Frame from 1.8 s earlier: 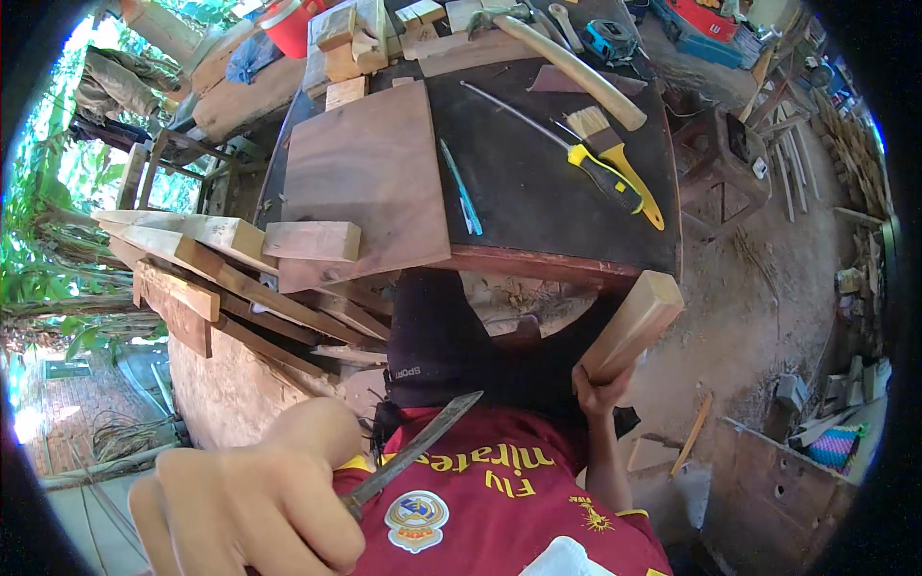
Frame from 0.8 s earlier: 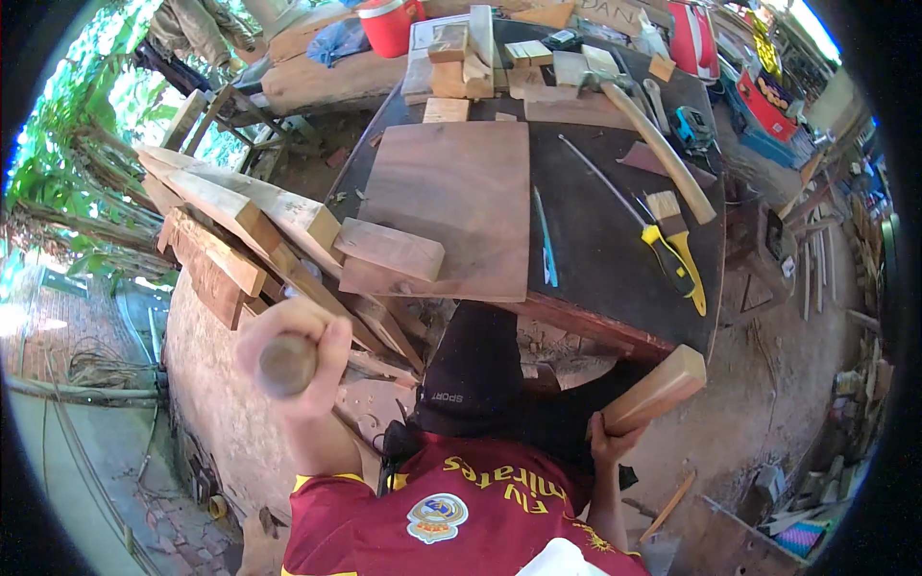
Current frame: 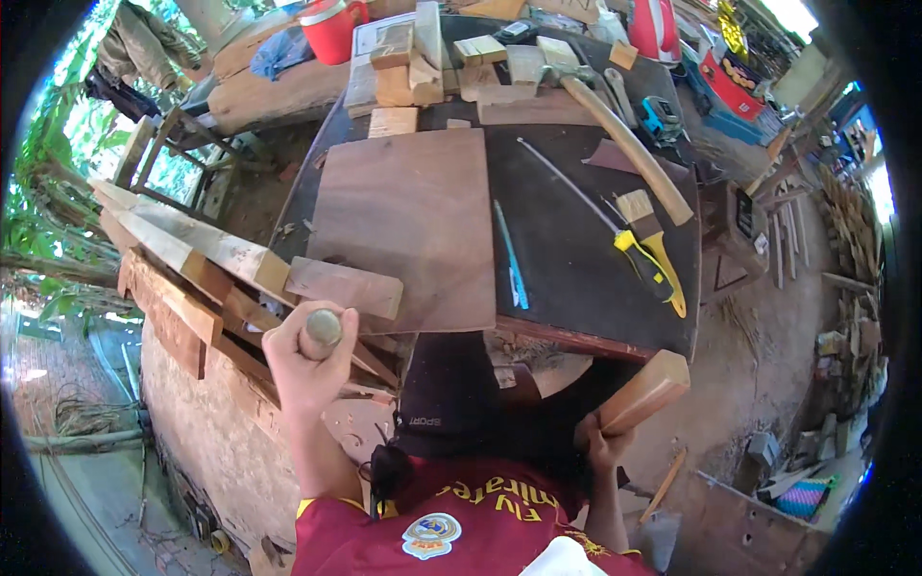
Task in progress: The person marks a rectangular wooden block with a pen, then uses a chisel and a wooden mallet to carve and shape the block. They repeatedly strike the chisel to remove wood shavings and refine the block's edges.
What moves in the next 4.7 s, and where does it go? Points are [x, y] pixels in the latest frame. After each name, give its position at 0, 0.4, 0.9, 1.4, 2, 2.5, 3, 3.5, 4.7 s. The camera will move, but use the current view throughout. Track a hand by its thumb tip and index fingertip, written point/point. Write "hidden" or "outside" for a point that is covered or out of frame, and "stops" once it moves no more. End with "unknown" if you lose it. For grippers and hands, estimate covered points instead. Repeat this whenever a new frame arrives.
wood-handled chisel: [321, 331] [477, 435] [489, 427] [468, 415] [485, 341] [474, 332] [476, 321] [472, 325] [465, 292]
square wooden mallet: [644, 393] [654, 392] [645, 394] [635, 378] [574, 426] [591, 420] [640, 404] [745, 392] [774, 376]
left hand: [349, 311]/[339, 317] [495, 418]/[466, 430] [537, 481]/[544, 458] [540, 468]/[543, 448] [568, 403]/[557, 376] [550, 375]/[541, 347] [551, 363]/[546, 334] [545, 369]/[535, 340] [543, 333]/[525, 310]
right hand: [588, 416]/[605, 405] [592, 410]/[617, 391] [584, 411]/[608, 393] [575, 409]/[592, 388] [545, 450]/[572, 408] [565, 441]/[587, 399] [603, 432]/[638, 397] [696, 412]/[745, 371] [717, 369]/[774, 333]

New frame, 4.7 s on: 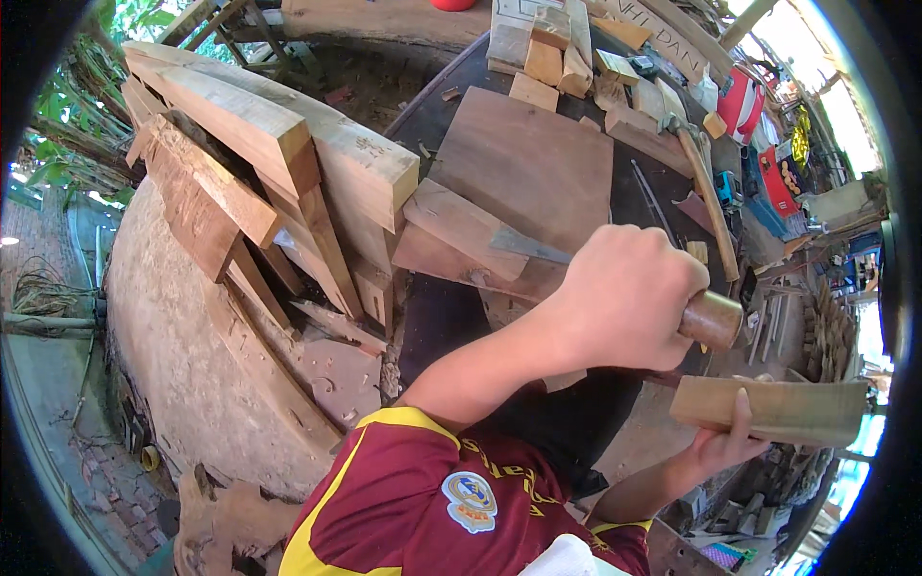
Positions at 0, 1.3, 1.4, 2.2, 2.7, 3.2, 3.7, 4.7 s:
square wooden mallet: [768, 409] [762, 413] [747, 373] [771, 365] [751, 388] [717, 404] [710, 414] [723, 328]
left hand: [663, 328]/[661, 306] [666, 337]/[664, 314] [666, 331]/[664, 308] [666, 324]/[665, 302] [666, 319]/[662, 299] [642, 328]/[641, 315] [657, 316]/[649, 301] [653, 314]/[650, 297]
right hand: [732, 393]/[772, 379] [729, 389]/[769, 384] [715, 379]/[764, 370] [715, 373]/[760, 358] [700, 368]/[745, 358] [681, 403]/[721, 380] [677, 411]/[716, 401] [681, 353]/[741, 350]

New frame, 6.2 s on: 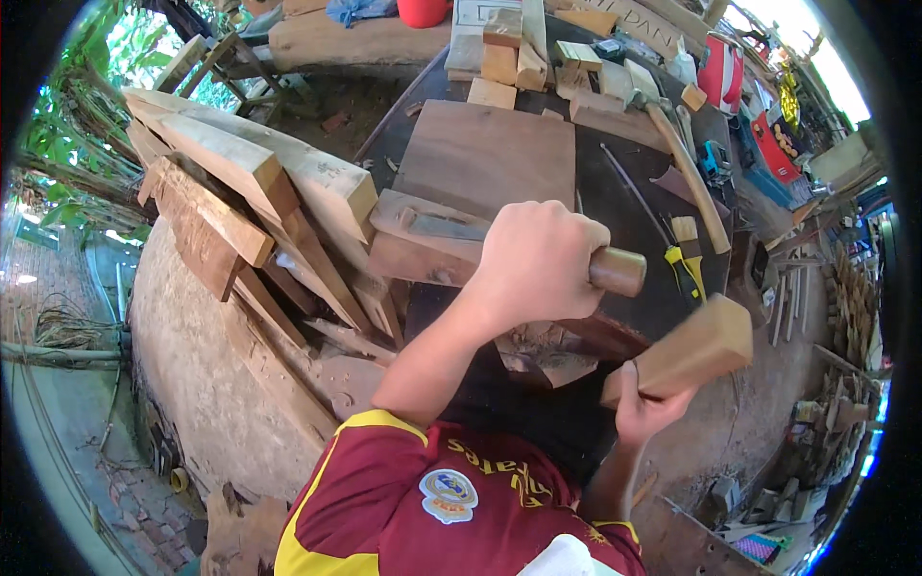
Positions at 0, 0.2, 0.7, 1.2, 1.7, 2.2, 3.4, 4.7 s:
wood-handled chisel: [524, 248] [514, 287] [419, 269] [375, 225] [339, 275] [345, 273] [496, 373] [565, 252]
square wooden mallet: [683, 354] [648, 385] [577, 392] [575, 386] [585, 384] [564, 385] [552, 375] [610, 380]
left hand: [580, 278]/[576, 265] [560, 327]/[558, 310] [446, 266]/[427, 275] [400, 216]/[382, 222] [368, 258]/[356, 259] [372, 254]/[364, 229] [507, 380]/[534, 320] [616, 284]/[630, 259]
right hand: [627, 366]/[688, 353] [591, 402]/[648, 392] [558, 420]/[588, 380] [558, 417]/[591, 382] [561, 415]/[597, 381] [559, 419]/[582, 372] [544, 414]/[559, 372] [589, 407]/[622, 373]

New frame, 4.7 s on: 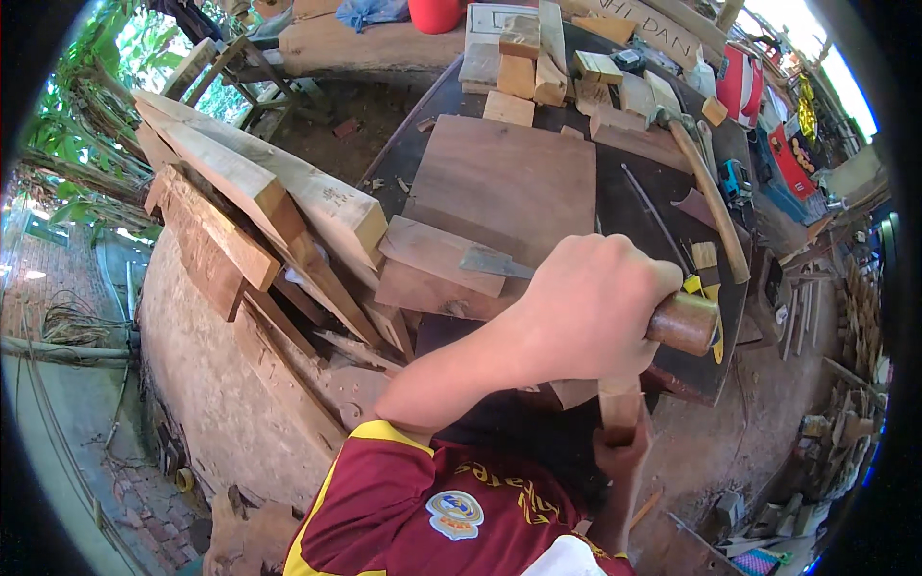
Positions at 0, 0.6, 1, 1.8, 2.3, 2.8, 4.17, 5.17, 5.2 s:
wood-handled chisel: [583, 289] [581, 287] [579, 284] [579, 268] [575, 273] [556, 283] [428, 234] [380, 246] [371, 251]
square wooden mallet: [621, 403] [745, 423] [777, 426] [705, 334] [751, 379] [707, 372] [663, 427] [635, 402] [634, 403]
left hand: [634, 324]/[651, 300] [634, 320]/[647, 300] [633, 322]/[642, 298] [628, 294]/[639, 275] [628, 299]/[633, 281] [601, 310]/[622, 291] [431, 236]/[438, 216] [424, 236]/[412, 233] [420, 244]/[408, 241]
right hand: [599, 430]/[634, 397] [703, 427]/[750, 405] [734, 416]/[804, 390] [646, 369]/[713, 344] [698, 385]/[751, 365] [649, 394]/[696, 373] [618, 447]/[657, 434] [594, 434]/[628, 419] [592, 433]/[626, 419]

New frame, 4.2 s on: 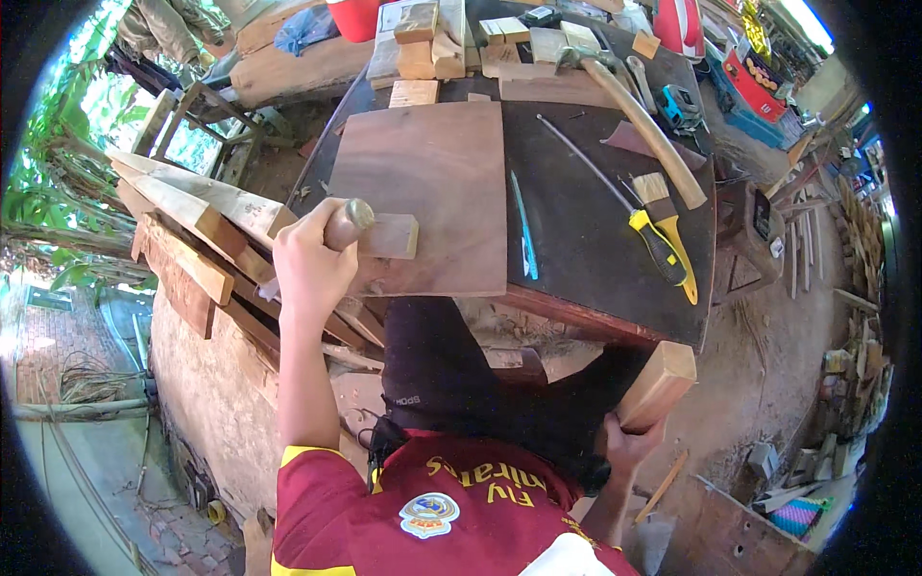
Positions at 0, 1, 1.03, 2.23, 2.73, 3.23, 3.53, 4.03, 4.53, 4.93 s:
wood-handled chisel: [343, 228] [299, 246] [290, 252] [227, 263] [434, 173] [488, 235] [476, 235] [467, 231] [465, 244] [459, 233]
square wooden mallet: [655, 387] [614, 365] [612, 365] [612, 371] [624, 370] [643, 366] [679, 362] [754, 349] [764, 338] [747, 271]
left hand: [347, 228]/[347, 209] [337, 229]/[324, 229] [332, 237]/[320, 236] [277, 206]/[253, 231] [489, 179]/[467, 180] [557, 242]/[544, 223] [545, 248]/[530, 225] [540, 243]/[519, 225] [537, 264]/[516, 244] [537, 254]/[508, 230]
right hand: [608, 415]/[652, 396] [574, 404]/[610, 383] [571, 403]/[606, 384] [583, 409]/[624, 368] [591, 406]/[634, 369] [605, 405]/[653, 371] [627, 396]/[667, 378] [713, 346]/[771, 323] [733, 332]/[785, 319] [682, 288]/[748, 272]

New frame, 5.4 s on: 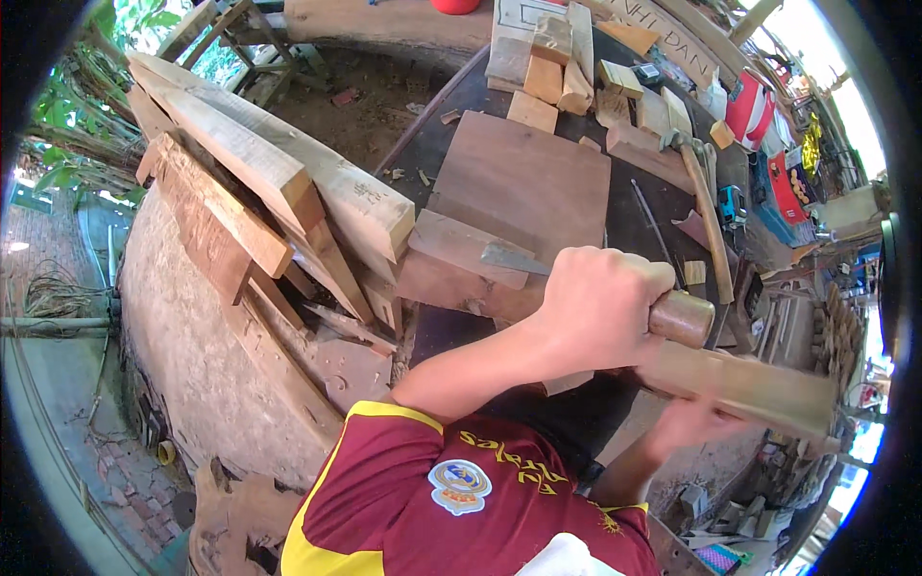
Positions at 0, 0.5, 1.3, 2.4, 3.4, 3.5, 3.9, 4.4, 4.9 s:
wood-handled chisel: [594, 285] [586, 284] [547, 260] [605, 275] [592, 277] [596, 276] [586, 269] [573, 279] [605, 256]
square wooden mallet: [738, 386] [702, 344] [700, 328] [753, 386] [738, 337] [748, 390] [739, 383] [712, 359] [767, 395]
left hand: [645, 319]/[637, 302] [638, 318]/[635, 302] [607, 277]/[601, 262] [657, 292]/[650, 279] [644, 302]/[641, 286] [647, 302]/[644, 286] [635, 291]/[634, 274] [624, 303]/[623, 288] [660, 272]/[654, 256]
right hand: [697, 356]/[748, 363] [655, 363]/[706, 347] [668, 357]/[706, 340] [727, 361]/[768, 369] [699, 363]/[744, 357] [722, 366]/[761, 373] [716, 363]/[755, 378] [669, 377]/[717, 370] [757, 364]/[792, 372]

